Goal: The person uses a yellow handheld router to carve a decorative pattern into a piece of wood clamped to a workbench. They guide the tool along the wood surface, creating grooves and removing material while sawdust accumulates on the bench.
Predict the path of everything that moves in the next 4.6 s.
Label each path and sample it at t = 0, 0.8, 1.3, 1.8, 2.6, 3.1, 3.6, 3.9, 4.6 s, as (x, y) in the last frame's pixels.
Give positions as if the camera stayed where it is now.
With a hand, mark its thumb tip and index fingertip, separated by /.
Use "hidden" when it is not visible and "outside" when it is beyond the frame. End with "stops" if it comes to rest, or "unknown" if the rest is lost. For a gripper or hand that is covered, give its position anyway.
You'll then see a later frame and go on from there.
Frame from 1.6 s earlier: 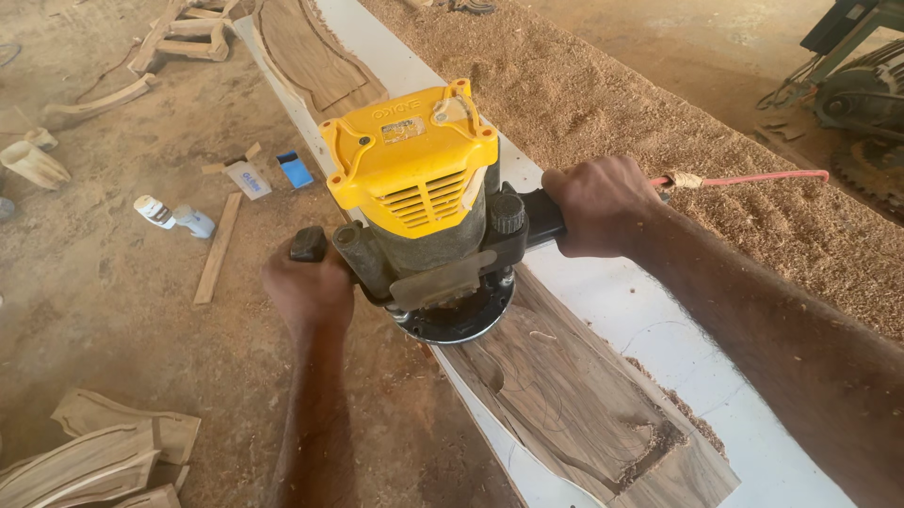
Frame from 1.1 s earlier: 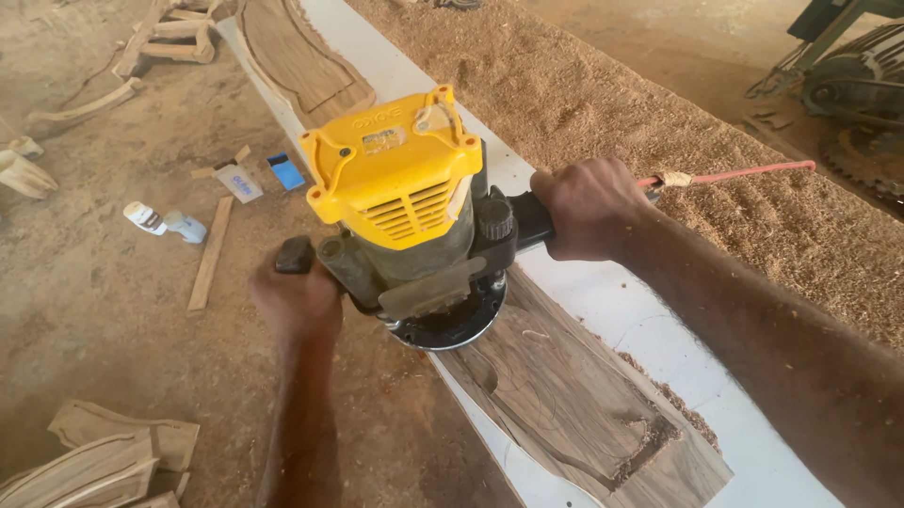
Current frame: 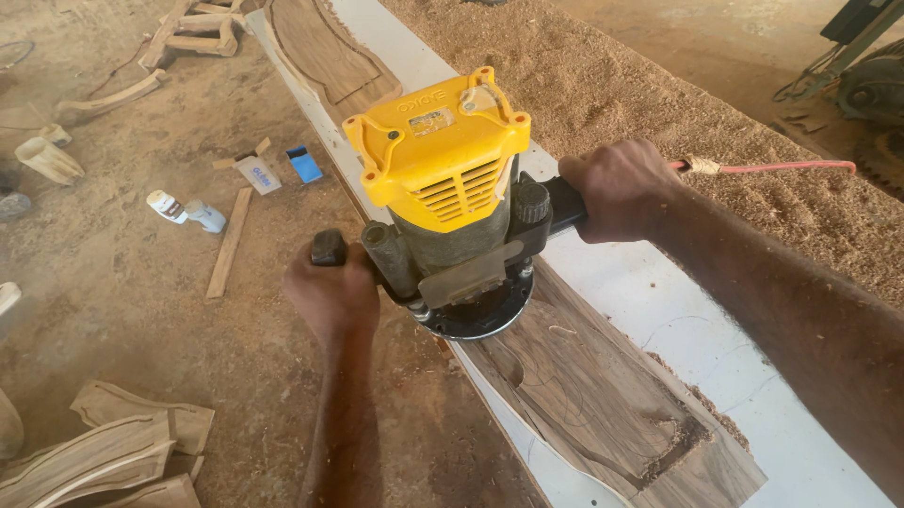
left hand: (352, 252)/(353, 266) (288, 332)/(285, 354) outside outside unknown
right hand: (585, 210)/(582, 193) (615, 236)/(608, 214) (687, 350)/(681, 316) outside outside outside unknown

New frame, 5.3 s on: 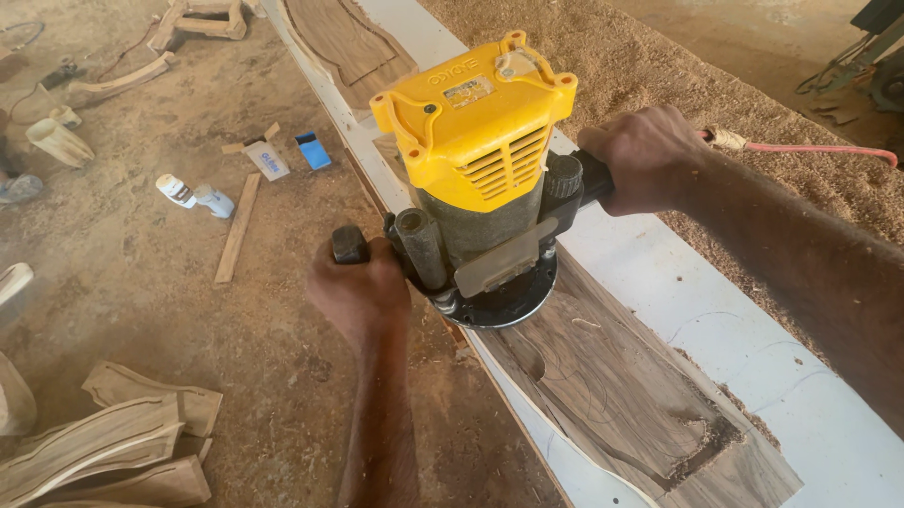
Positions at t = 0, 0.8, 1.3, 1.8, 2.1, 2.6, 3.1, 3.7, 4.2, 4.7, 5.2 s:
left hand: (373, 249)/(374, 261) (447, 203)/(451, 211) (465, 202)/(468, 210) (490, 197)/(494, 203) (479, 199)/(481, 210) (511, 201)/(511, 206) (532, 241)/(532, 255) (528, 251)/(528, 260) (520, 274)/(524, 280) (519, 274)/(525, 285) (537, 272)/(546, 276)
right hand: (610, 181)/(599, 163) (604, 159)/(600, 150) (606, 159)/(604, 150) (616, 158)/(613, 150) (636, 173)/(632, 160) (651, 193)/(651, 181) (661, 223)/(659, 209) (682, 245)/(689, 237) (680, 244)/(688, 235) (670, 222)/(674, 215) (674, 209)/(656, 186)

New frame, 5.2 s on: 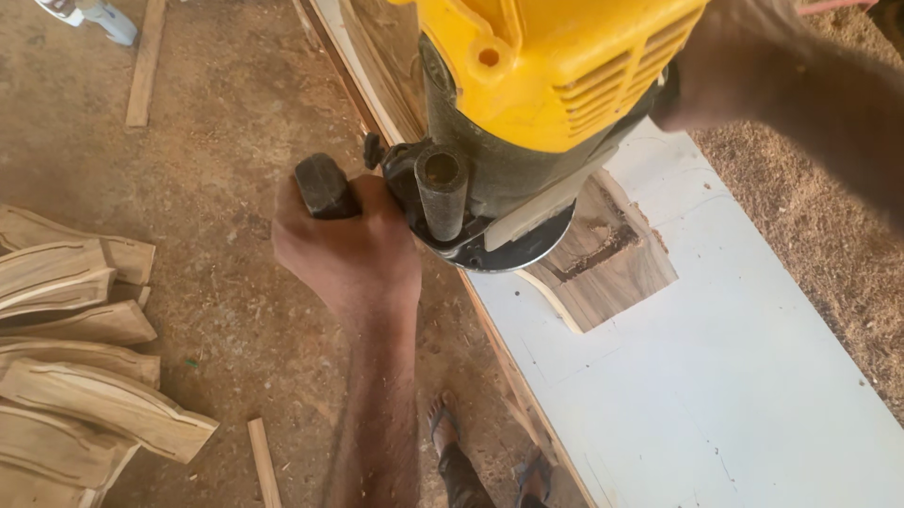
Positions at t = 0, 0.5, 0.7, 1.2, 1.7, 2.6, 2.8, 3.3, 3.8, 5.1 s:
left hand: (353, 193)/(359, 205) (384, 171)/(385, 179) (399, 163)/(392, 162) (358, 139)/(358, 156) (333, 94)/(332, 117) (295, 42)/(286, 59) (302, 61)/(294, 70) (307, 84)/(306, 98) (315, 91)/(315, 97) (277, 67)/(270, 79)
right hand: (656, 98)/(635, 40) (638, 65)/(637, 31) (642, 57)/(637, 17) (687, 53)/(703, 24) (667, 70)/(681, 48) (634, 68)/(653, 45) (645, 65)/(661, 24) (648, 18)/outside outside outside

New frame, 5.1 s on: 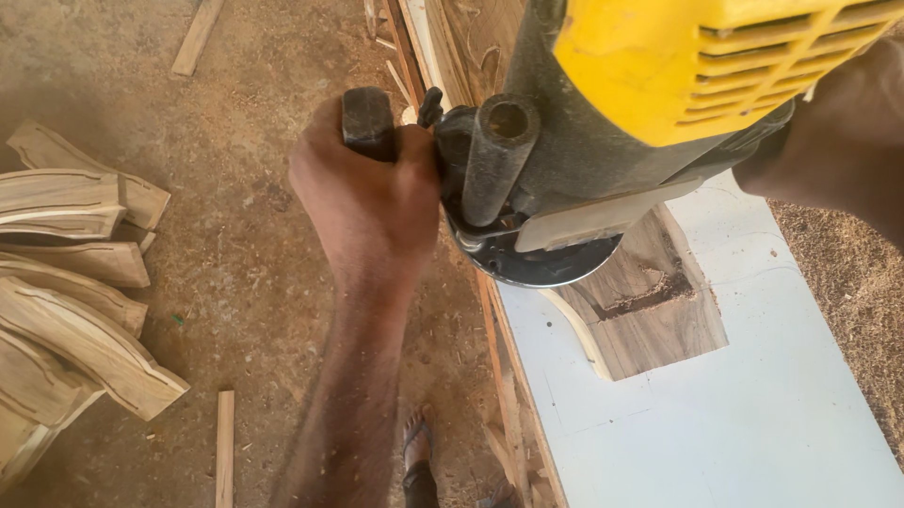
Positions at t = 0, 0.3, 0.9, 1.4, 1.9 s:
left hand: (400, 136)/(394, 151) (385, 117)/(379, 138) (357, 106)/(348, 130) (390, 103)/(379, 120) (409, 33)/(393, 40)
right hand: (754, 133)/(750, 69) (754, 127)/(781, 139) (721, 122)/(731, 113) (766, 128)/(766, 125) (757, 157)/(799, 156)

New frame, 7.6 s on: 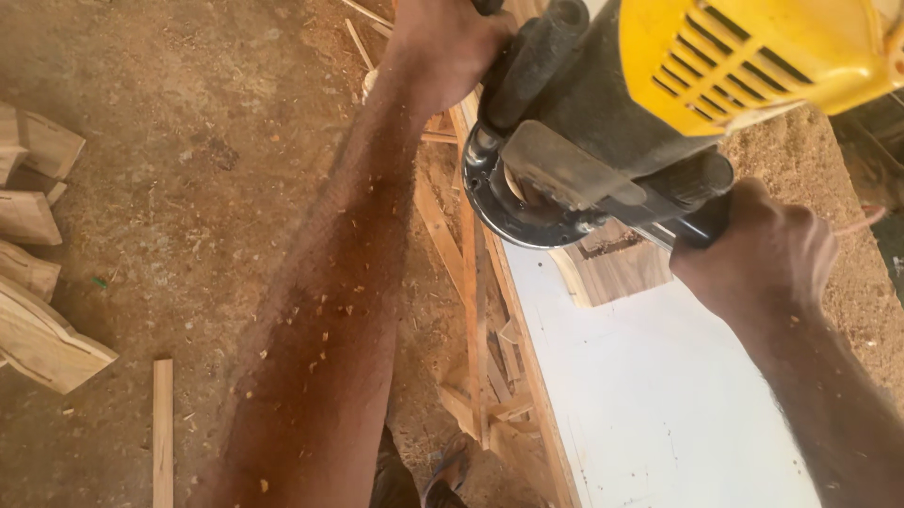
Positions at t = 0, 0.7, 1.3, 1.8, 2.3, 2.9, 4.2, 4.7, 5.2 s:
right hand: (711, 206)/(730, 223) (706, 180)/(726, 179) (732, 183)/(759, 135) (715, 169)/(748, 141) (713, 171)/(737, 174) (695, 191)/(727, 215) (715, 58)/(739, 35) (706, 61)/(729, 37) (705, 130)/(743, 124)

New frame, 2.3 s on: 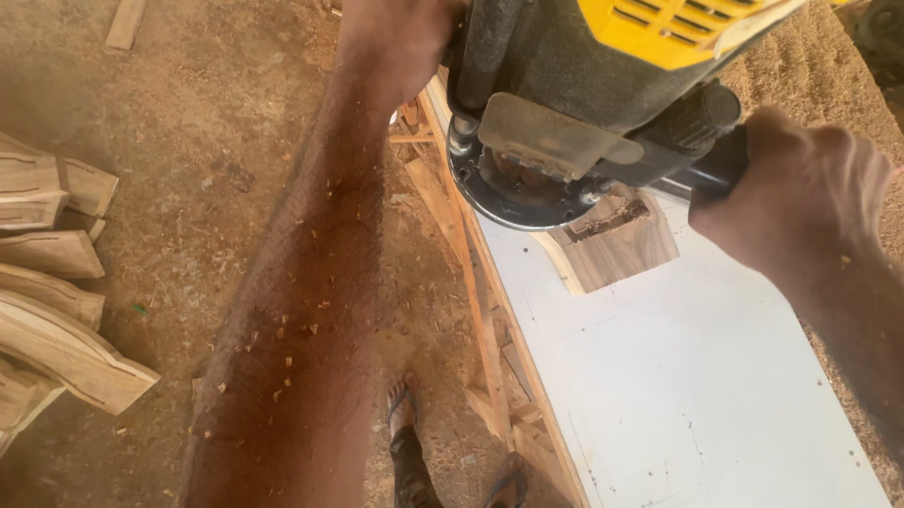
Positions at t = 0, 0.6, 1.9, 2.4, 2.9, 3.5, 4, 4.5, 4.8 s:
left hand: outside outside outside/(322, 8) outside outside outside outside outside outside
right hand: (732, 162)/(757, 163) (714, 184)/(748, 205) (719, 55)/(741, 31) (711, 59)/(732, 34) (715, 127)/(752, 118) (729, 38)/outside outside outside outside

